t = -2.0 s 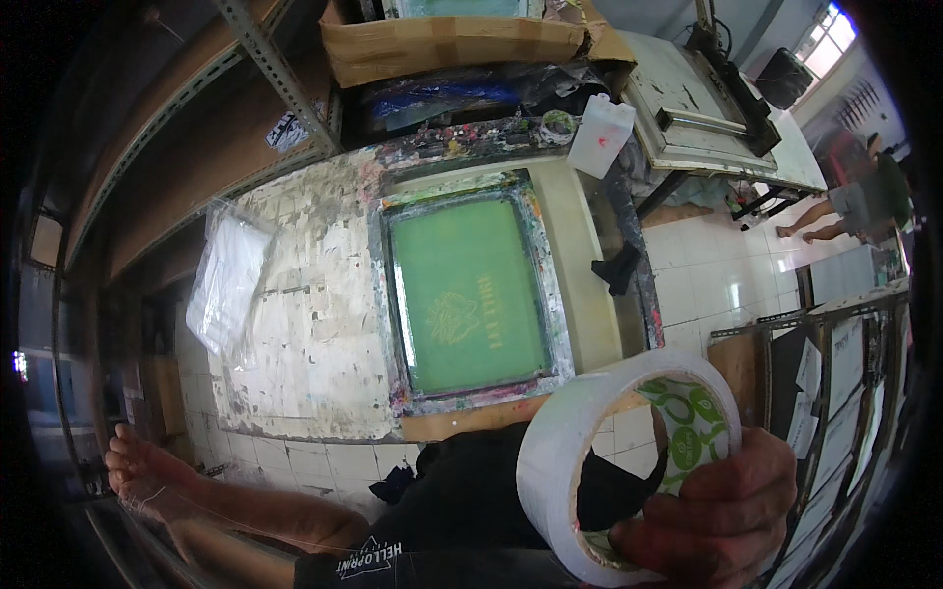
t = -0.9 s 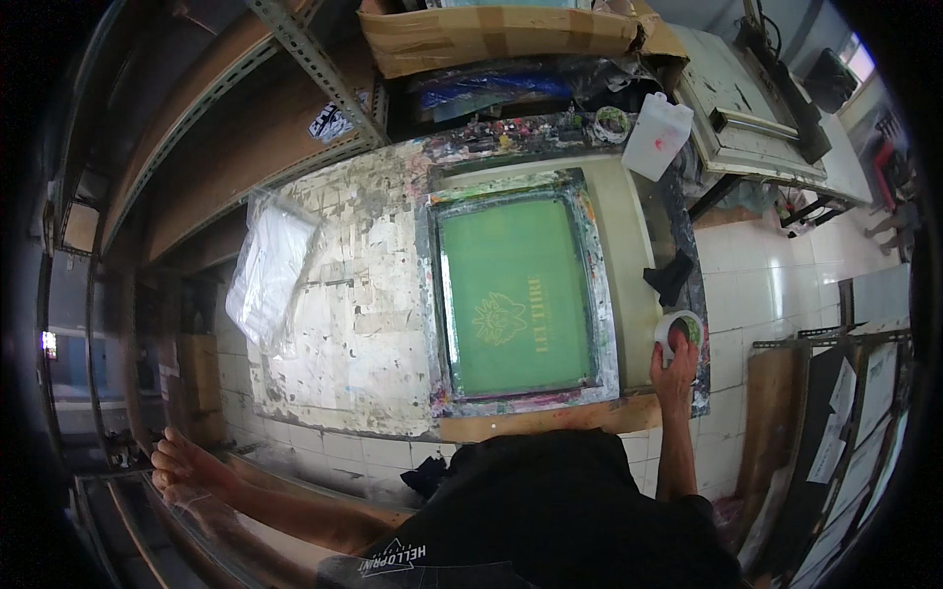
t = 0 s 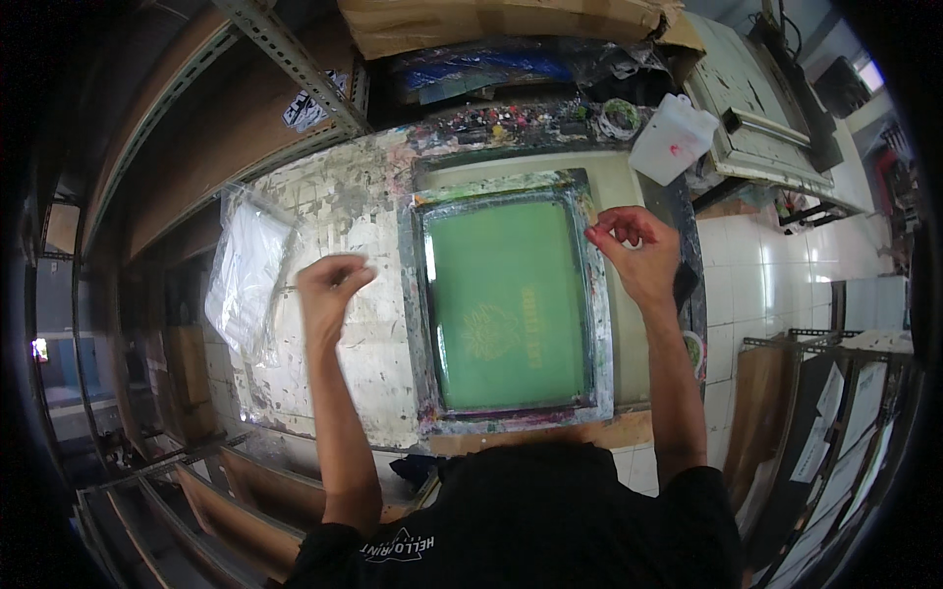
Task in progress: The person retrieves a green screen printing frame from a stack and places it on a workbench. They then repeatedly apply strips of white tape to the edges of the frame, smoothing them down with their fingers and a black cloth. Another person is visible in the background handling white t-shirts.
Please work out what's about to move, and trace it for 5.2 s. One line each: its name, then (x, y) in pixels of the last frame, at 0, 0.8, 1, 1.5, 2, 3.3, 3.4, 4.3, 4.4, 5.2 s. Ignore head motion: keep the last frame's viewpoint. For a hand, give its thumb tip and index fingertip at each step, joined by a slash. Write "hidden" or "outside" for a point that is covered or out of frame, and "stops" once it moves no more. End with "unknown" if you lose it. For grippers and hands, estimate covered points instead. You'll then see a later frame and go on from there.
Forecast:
black cloth: (685, 283) (685, 283) (685, 283) (685, 283) (662, 280) (425, 210) (467, 201) (420, 207) (445, 200) (512, 207)
strip of clear tape: (479, 247) (491, 204) (493, 204) (492, 202) (494, 200) hidden hidden hidden hidden hidden
left hand: (366, 277)/(357, 266) (425, 219)/(403, 210) (427, 214)/(405, 206) (418, 210)/(401, 208) (424, 245)/(390, 229) (432, 265)/(405, 250) stops
right hand: (591, 235)/(601, 223) (559, 199)/(571, 177) (560, 197)/(572, 176) (569, 196)/(586, 176) (667, 281)/(677, 264) (453, 207)/(447, 202) (485, 202)/(482, 195) (446, 204)/(434, 195) (471, 200)/(459, 191) (528, 216)/(525, 201)

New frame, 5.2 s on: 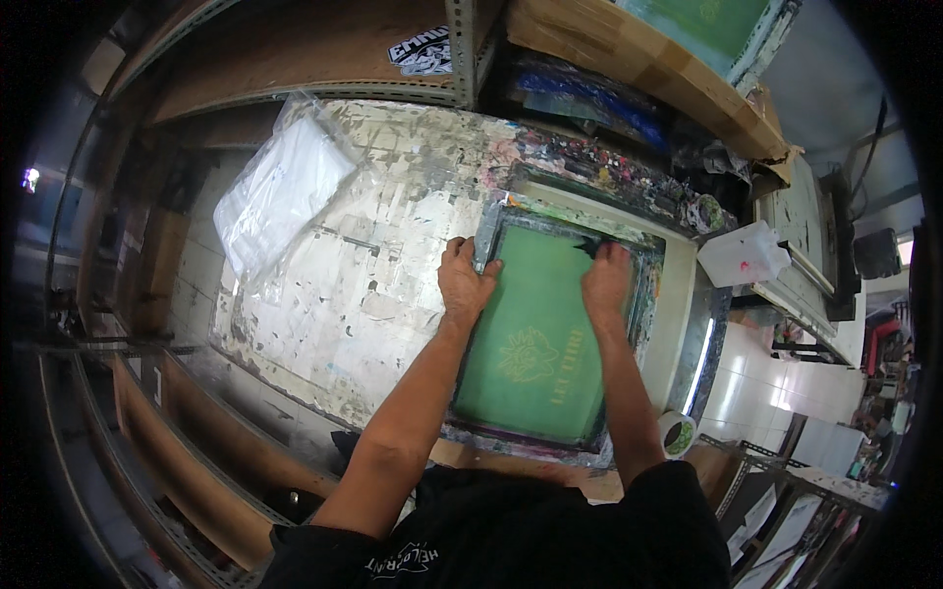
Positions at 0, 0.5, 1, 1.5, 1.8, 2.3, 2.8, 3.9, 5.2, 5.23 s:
roll of clear tape: (676, 434) (676, 434) (676, 434) (675, 438) (674, 433) (601, 439) (561, 423) (635, 457) (680, 535) (706, 507)
black cloth: (588, 247) (566, 247) (592, 331) (685, 368) stops
green screen printing frame: (542, 334) (546, 331) (537, 321) (549, 329) (554, 310) (559, 325) stops
strip of clear tape: hidden hidden hidden hidden hidden hidden (520, 407) (523, 431) outside outside
left hand: (498, 264)/(474, 241) (494, 255)/(473, 240) (488, 252)/(465, 229) (507, 450)/(524, 429) (508, 429)/(521, 408) (573, 431)/(580, 405) (511, 396)/(502, 397) (402, 388)/(398, 392) (125, 520)/(142, 518) (122, 525)/(139, 521)
right hand: (597, 262)/(600, 248) (579, 260)/(582, 243) (602, 347)/(607, 338) (676, 419)/(702, 404) (645, 450)/(661, 438) (588, 459)/(602, 436) (564, 447)/(578, 415) (623, 452)/(628, 444) (652, 560)/(660, 569) (676, 528)/(686, 535)

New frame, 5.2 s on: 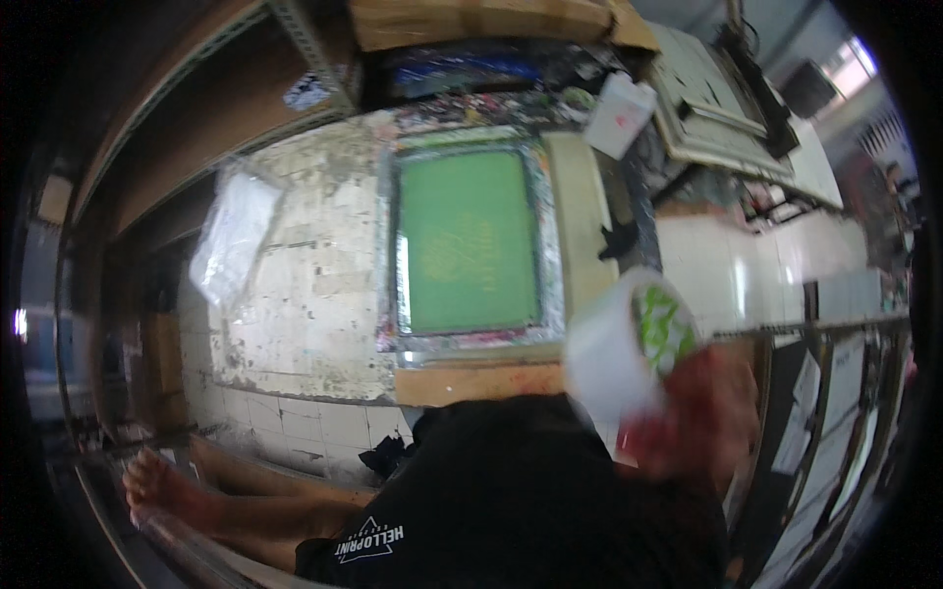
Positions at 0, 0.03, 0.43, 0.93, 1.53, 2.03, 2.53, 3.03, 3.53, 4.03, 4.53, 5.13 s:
roll of clear tape: (631, 346) (647, 308) (647, 299) (644, 308) stops
black cloth: (619, 240) (619, 240) (619, 240) (619, 240) (619, 240) (619, 240) (619, 240) (619, 240) (619, 240) (617, 233) (443, 317) (412, 314)
strip of clear tape: (250, 568) (262, 571) (288, 557) (266, 540) (470, 330) (474, 329) (475, 328) (474, 329) (473, 330) (478, 332) hidden hidden
left hand: (129, 494)/(147, 495) (125, 495)/(143, 496) (134, 498)/(143, 487) (120, 461)/(141, 460) (371, 326)/(369, 331) (396, 326)/(388, 330) (401, 323)/(394, 327) (402, 326)/(396, 328) (401, 327)/(398, 306) (422, 327)/(402, 310) (438, 351)/(407, 326) (438, 350)/(400, 322)
right hand: (616, 391)/(628, 396) (628, 346)/(643, 348) (631, 305)/(642, 284) (580, 510)/(601, 455) (565, 314)/(569, 316) (547, 318)/(556, 322) (546, 320)/(556, 321) (545, 319)/(554, 321) (548, 314)/(562, 288) (609, 241)/(617, 228) (473, 321)/(463, 318) (432, 321)/(432, 320)

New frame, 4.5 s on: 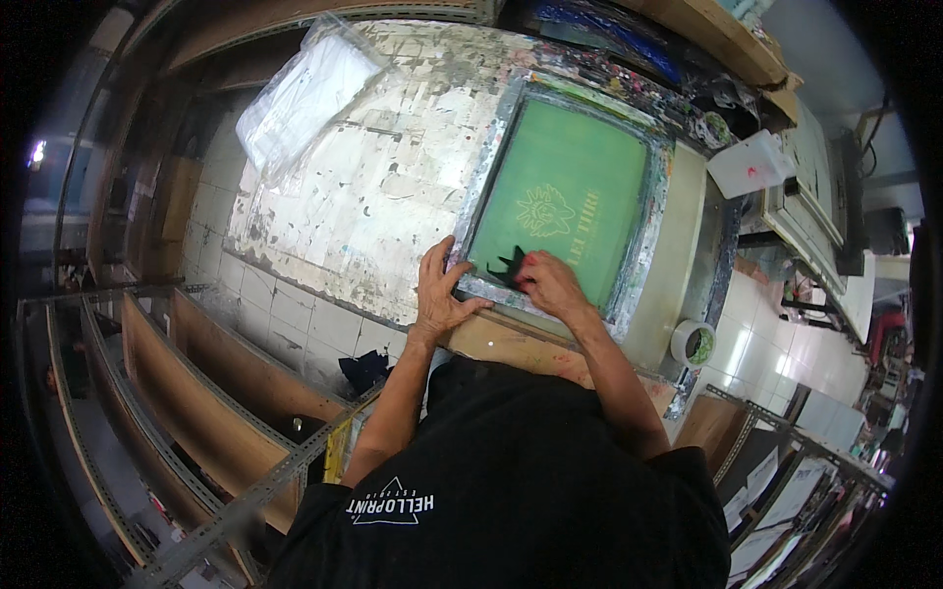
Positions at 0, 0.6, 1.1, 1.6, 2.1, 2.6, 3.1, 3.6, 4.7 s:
black cloth: (510, 269) (477, 254) (527, 270) (498, 271) (600, 313) (589, 304) (598, 290) (494, 269) (567, 288)
right hand: (536, 284)/(528, 277) (494, 267)/(494, 267) (534, 279)/(539, 277) (516, 286)/(521, 283) (618, 321)/(616, 313) (609, 303)/(609, 298) (617, 276)/(615, 276) (515, 273)/(515, 271) (586, 288)/(579, 285)

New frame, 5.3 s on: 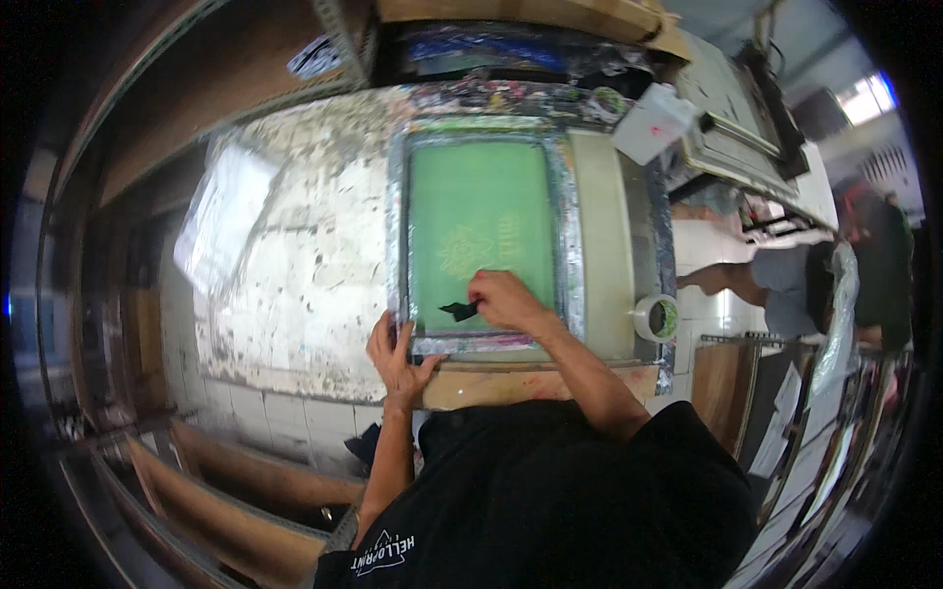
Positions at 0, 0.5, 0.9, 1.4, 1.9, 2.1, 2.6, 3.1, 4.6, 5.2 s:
roll of clear tape: (657, 318) (657, 318) (657, 317) (503, 324) (480, 330) (476, 325) (505, 332) (606, 333) (667, 287) (659, 316)
black cloth: (460, 309) (621, 244) stops
strip of clear tape: hidden hidden hidden hidden hidden hidden (450, 329) (487, 342) outside (270, 555)
left hand: (447, 352)/(411, 323) (467, 356)/(458, 333) (469, 354)/(452, 328) (481, 319)/(475, 293) (459, 331)/(455, 322) (441, 319)/(441, 316) (427, 317)/(421, 323) (392, 337)/(387, 344) (138, 525)/(130, 507) (124, 461)/(128, 441)
right hand: (485, 300)/(479, 298) (634, 306)/(651, 285) (646, 340)/(658, 322) (522, 338)/(518, 312) (487, 350)/(489, 327) (491, 347)/(494, 318) (529, 350)/(526, 318) (590, 340)/(598, 319) (657, 302)/(671, 307) (640, 374)/(670, 335)

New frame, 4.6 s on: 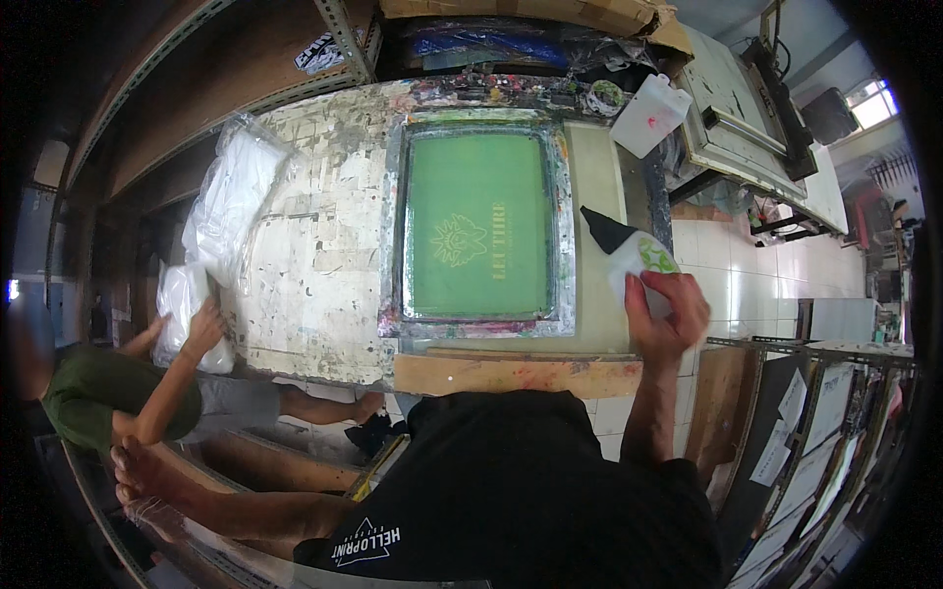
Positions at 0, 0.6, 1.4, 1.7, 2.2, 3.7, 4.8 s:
roll of clear tape: (644, 268) (651, 307) stops
black cloth: (606, 230) (606, 230) (606, 230) (606, 230) (606, 230) (518, 335) (469, 331)
strip of clear tape: (273, 570) (254, 531) (478, 323) (477, 323) (479, 322) (470, 328) (470, 328)
left hand: (129, 491)/(123, 474) (122, 432)/(127, 415) (395, 316)/(390, 322) (401, 317)/(390, 318) (423, 324)/(415, 300) (411, 342)/(381, 319) (412, 337)/(383, 316)
right hand: (635, 285)/(649, 289) (614, 357)/(646, 317) (556, 314)/(559, 318) (553, 315)/(558, 320) (540, 317)/(556, 280) (538, 329)/(534, 323) (486, 328)/(490, 316)

